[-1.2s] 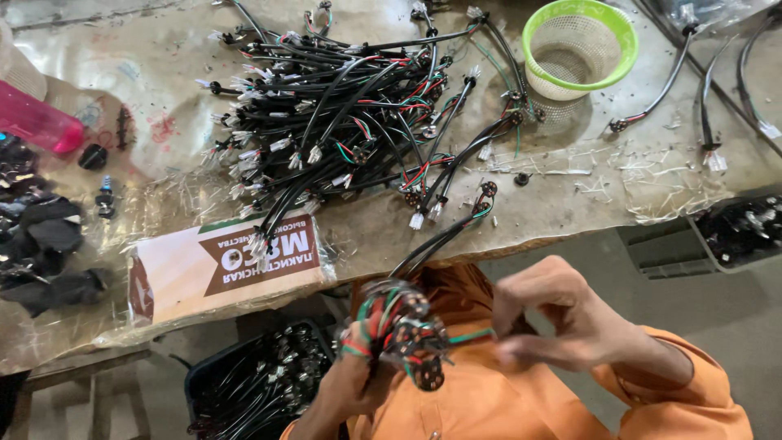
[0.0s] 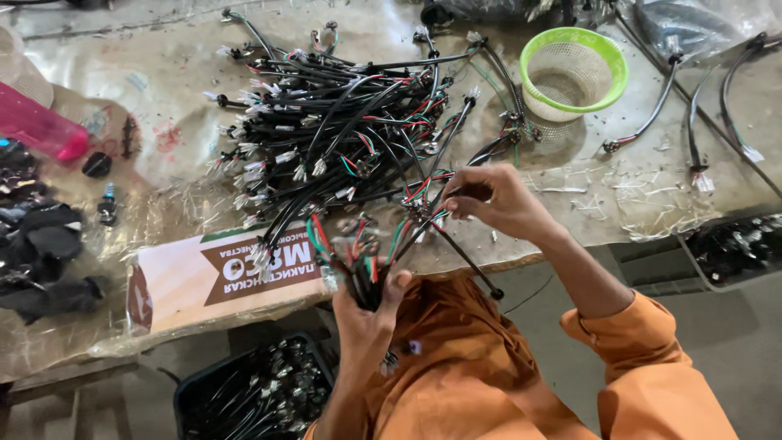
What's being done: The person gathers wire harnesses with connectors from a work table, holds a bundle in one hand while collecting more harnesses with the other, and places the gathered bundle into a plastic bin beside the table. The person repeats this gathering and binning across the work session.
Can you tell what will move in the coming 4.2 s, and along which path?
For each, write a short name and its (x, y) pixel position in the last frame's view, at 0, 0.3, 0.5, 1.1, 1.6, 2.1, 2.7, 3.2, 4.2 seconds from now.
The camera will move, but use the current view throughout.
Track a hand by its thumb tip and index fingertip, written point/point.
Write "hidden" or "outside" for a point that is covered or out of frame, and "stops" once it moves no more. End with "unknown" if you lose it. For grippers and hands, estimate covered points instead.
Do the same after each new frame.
bundle of black wire harnesses: (364, 279) (384, 240) (336, 243) (365, 303) (321, 284) (387, 312) (402, 313) (388, 304) hidden
single black wire harness: (418, 232) (421, 253) (390, 268) hidden hidden hidden hidden hidden hidden
single black wire harness: (485, 152) (485, 152) (485, 152) (485, 152) (461, 182) (470, 212) stops
left hand: (398, 276)/(387, 267) (394, 249)/(386, 237) (372, 241)/(369, 231) (377, 310)/(385, 296) (353, 282)/(363, 283) (423, 325)/(423, 323) (427, 327)/(430, 325) (419, 319)/(412, 322) (209, 203)/(174, 167)
right hand: (451, 205)/(450, 199) (430, 226)/(423, 201) (412, 281)/(406, 256) (453, 268)/(436, 221) (489, 150)/(498, 125) (491, 368)/(481, 353) (498, 364)/(480, 346) (475, 251)/(471, 227) unknown

